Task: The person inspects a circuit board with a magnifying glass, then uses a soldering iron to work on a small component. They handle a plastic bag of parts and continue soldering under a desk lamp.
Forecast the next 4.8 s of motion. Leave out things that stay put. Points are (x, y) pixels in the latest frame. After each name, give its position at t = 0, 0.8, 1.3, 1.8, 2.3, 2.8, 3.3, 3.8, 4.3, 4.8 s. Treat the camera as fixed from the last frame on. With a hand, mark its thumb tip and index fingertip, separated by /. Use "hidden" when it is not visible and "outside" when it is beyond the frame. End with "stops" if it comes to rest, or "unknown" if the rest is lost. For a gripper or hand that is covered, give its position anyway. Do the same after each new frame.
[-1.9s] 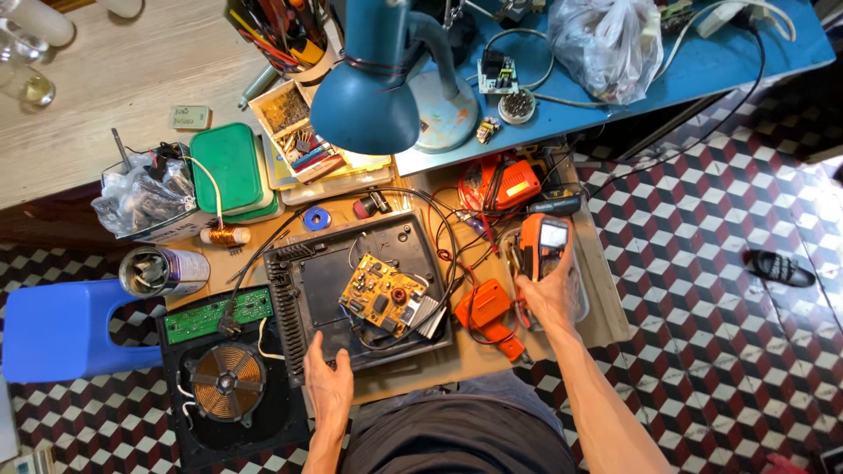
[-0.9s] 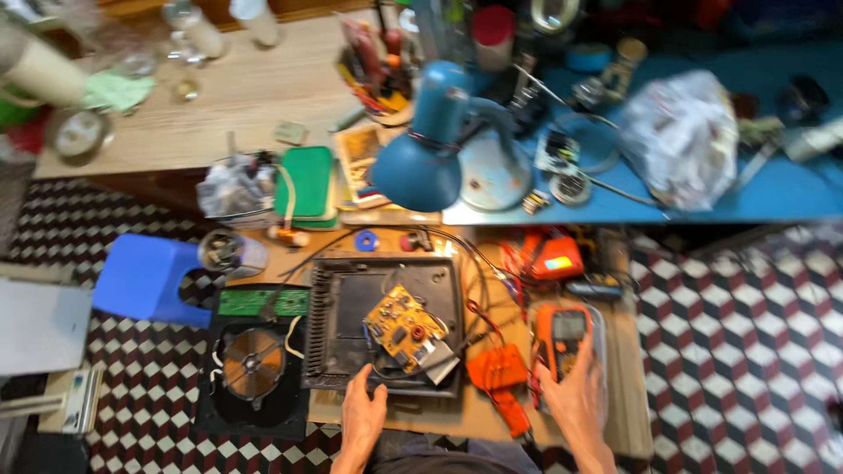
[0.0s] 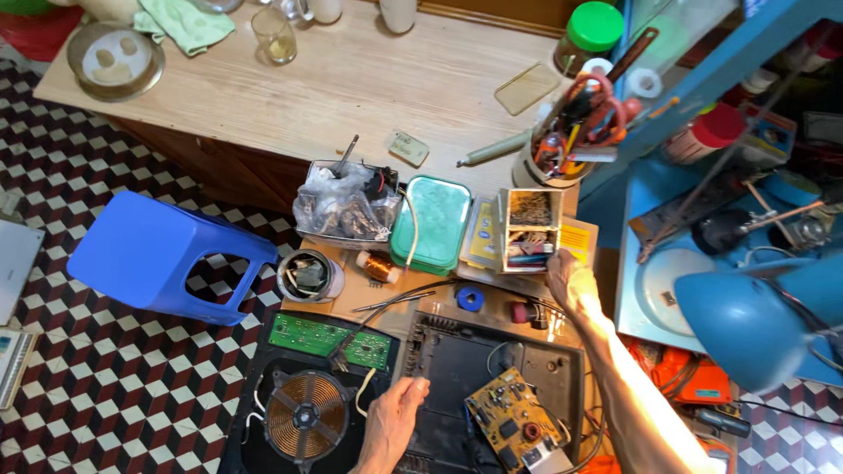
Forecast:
white divided box of small parts: (531, 229) (575, 248) stops
short white cable: (414, 226) (414, 226) (413, 223) (397, 190) (346, 193) (369, 202) stops
copper wire spool: (378, 267) (378, 267) (378, 267) (378, 267) (378, 267) (378, 267) (385, 285) (422, 307) (376, 282) (384, 287)
round can of scrap parts: (310, 276) (310, 276) (310, 276) (310, 276) (310, 276) (310, 276) (310, 276) (319, 285) (327, 277) (333, 275)
left hand: (419, 384)/(422, 388) (347, 227)/(335, 195) (364, 211)/(345, 203) (359, 206)/(346, 199) (287, 228)/(275, 221) (311, 216)/(311, 218) (283, 299)/(254, 266) (331, 292)/(289, 249) (338, 290)/(303, 241) (406, 263)/(394, 262)
right hand: (555, 257)/(555, 258) (490, 286)/(502, 271) (406, 237)/(412, 243) (388, 199)/(394, 202) (351, 201)/(357, 196) (434, 254)/(438, 250) (389, 301)/(398, 266) (419, 314)/(434, 311) (380, 284)/(387, 270) (451, 281)/(458, 270)

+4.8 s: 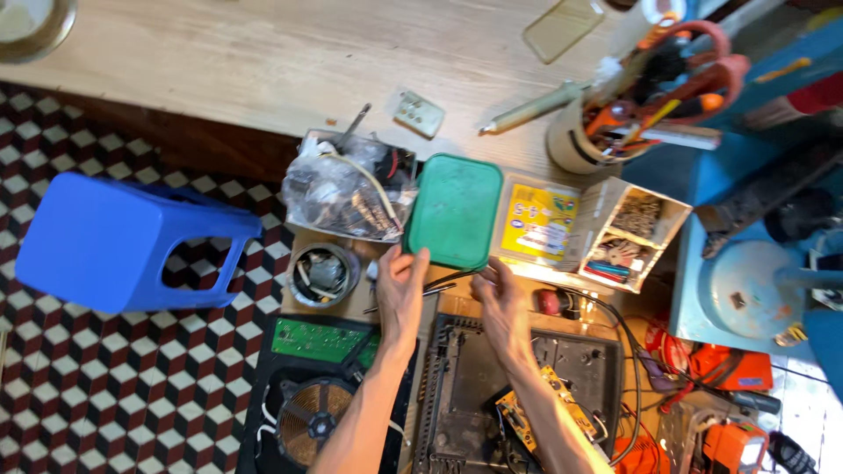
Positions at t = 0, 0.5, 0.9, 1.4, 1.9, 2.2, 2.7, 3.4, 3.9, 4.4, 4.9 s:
clear flat case with yellow label: (543, 221) (543, 221) (543, 221) (555, 207) (548, 231) stops
black cooker casing with yellow circuit board: (520, 399) (520, 399) (520, 399) (520, 399) (520, 399) (541, 409) (517, 399) (529, 404) outside outside (494, 443)
left hand: (422, 256)/(404, 249) (413, 247)/(405, 245) (528, 282)/(507, 251) (507, 230)/(497, 215) (488, 258)/(475, 246) (472, 319)/(468, 299) (432, 365)/(413, 342) (465, 364)/(439, 358) (276, 458)/(287, 451) outside (403, 414)/(400, 403)
right hand: (480, 277)/(484, 258) (473, 275)/(482, 254) (636, 305)/(640, 299) (670, 246)/(653, 242) (646, 289)/(644, 273) (649, 381)/(642, 369) (647, 458)/(638, 443) (637, 453)/(611, 447) outside outside (575, 469)/(577, 456)

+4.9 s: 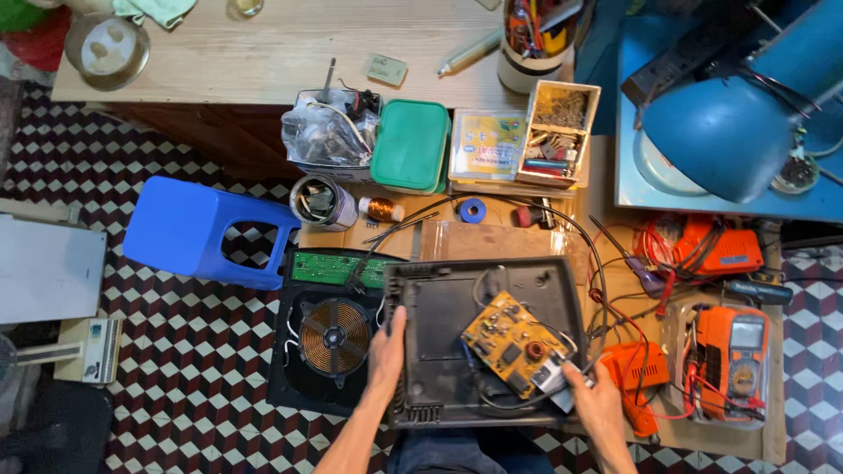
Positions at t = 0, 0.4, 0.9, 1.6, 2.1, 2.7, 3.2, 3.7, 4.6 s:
black cooker casing with yellow circuit board: (482, 342) (507, 311) (505, 305) (524, 308) stops
left hand: (395, 313)/(402, 320) (429, 285)/(415, 284) (428, 299)/(403, 285) (548, 422)/(549, 428) (701, 460)/(698, 451) outside outside outside outside
right hand: (566, 366)/(574, 362) (583, 350)/(593, 352) (576, 340)/(582, 340) outside/(637, 471) outside outside outside outside outside

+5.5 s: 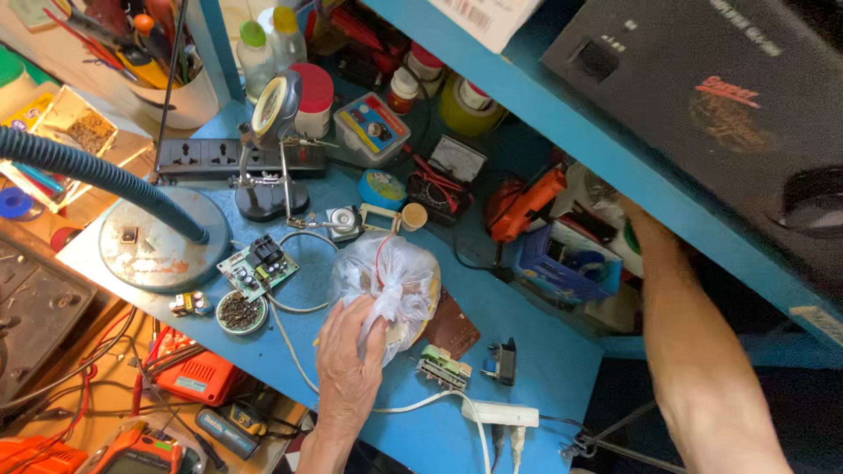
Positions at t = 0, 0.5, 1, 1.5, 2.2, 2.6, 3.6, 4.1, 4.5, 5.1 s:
large knotted plastic bag of parts with yellow wire: (385, 290) (392, 286) (396, 315) (396, 315) (396, 315) (396, 315) (357, 345) (383, 332) stops
small knotted plastic bag of parts: (599, 198) (624, 232) (585, 328) (535, 383) (604, 318) (605, 236) (579, 260) stops
left hand: (383, 324)/(374, 302) (386, 318)/(378, 294) (412, 356)/(386, 315) (552, 429)/(544, 379) (538, 467)/(504, 392) (479, 421)/(456, 370) (374, 391)/(335, 351) (345, 412)/(312, 377) (352, 393)/(332, 355) (363, 390)/(353, 356)
right hand: (633, 153)/(642, 151) (669, 212)/(674, 198) (633, 315)/(638, 294) (578, 365)/(566, 328) (628, 320)/(630, 306) (626, 230)/(625, 231) (386, 363)/(391, 310) (419, 310)/(424, 298) (417, 297)/(415, 288) (417, 305)/(419, 279)

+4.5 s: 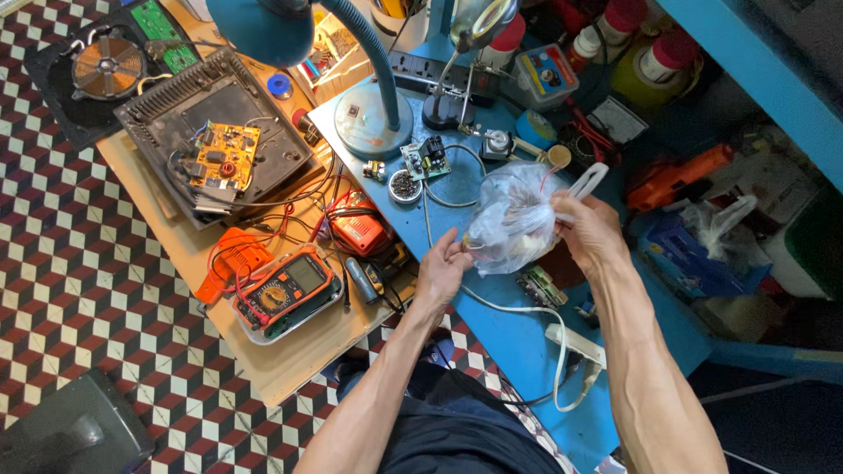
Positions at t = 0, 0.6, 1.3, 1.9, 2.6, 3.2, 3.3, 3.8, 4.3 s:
large knotted plastic bag of parts with yellow wire: (515, 219) (529, 211) (434, 245) (100, 303) outside (10, 66) (59, 65) (372, 182) (586, 155)
left hand: (470, 258)/(460, 228) (492, 248)/(488, 226) (437, 236)/(454, 203) (169, 304)/(221, 286) outside/(77, 217) (57, 49)/(121, 77) (118, 52)/(172, 86) (333, 142)/(353, 116) (361, 129)/(371, 113)
right hand: (555, 201)/(553, 197) (559, 202)/(564, 187) (495, 219)/(478, 190) (189, 329)/(221, 280) (57, 253)/(80, 240) (131, 122)/(147, 117) (161, 129)/(192, 127) (415, 252)/(432, 263) (610, 174)/(610, 196)

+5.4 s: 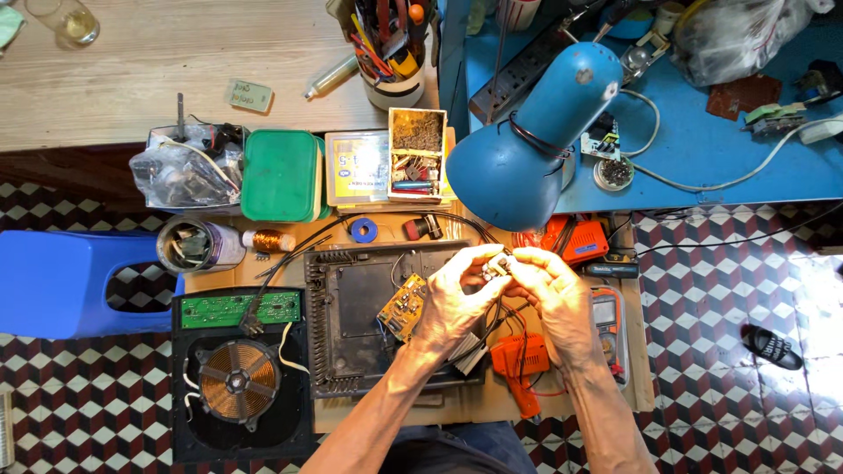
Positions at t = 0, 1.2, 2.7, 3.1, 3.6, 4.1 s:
tiny circuit module: (497, 267) (492, 253) (491, 257) (491, 255) (496, 248) (499, 250)
left hand: (506, 280)/(497, 248) (491, 265)/(487, 242) (482, 266)/(487, 241) (486, 269)/(488, 239) (482, 265)/(481, 234) (483, 261)/(485, 235)
right hand: (519, 269)/(509, 259) (519, 261)/(506, 251) (517, 262)/(507, 253) (513, 262)/(502, 252) (505, 263)/(503, 245) (504, 271)/(513, 241)

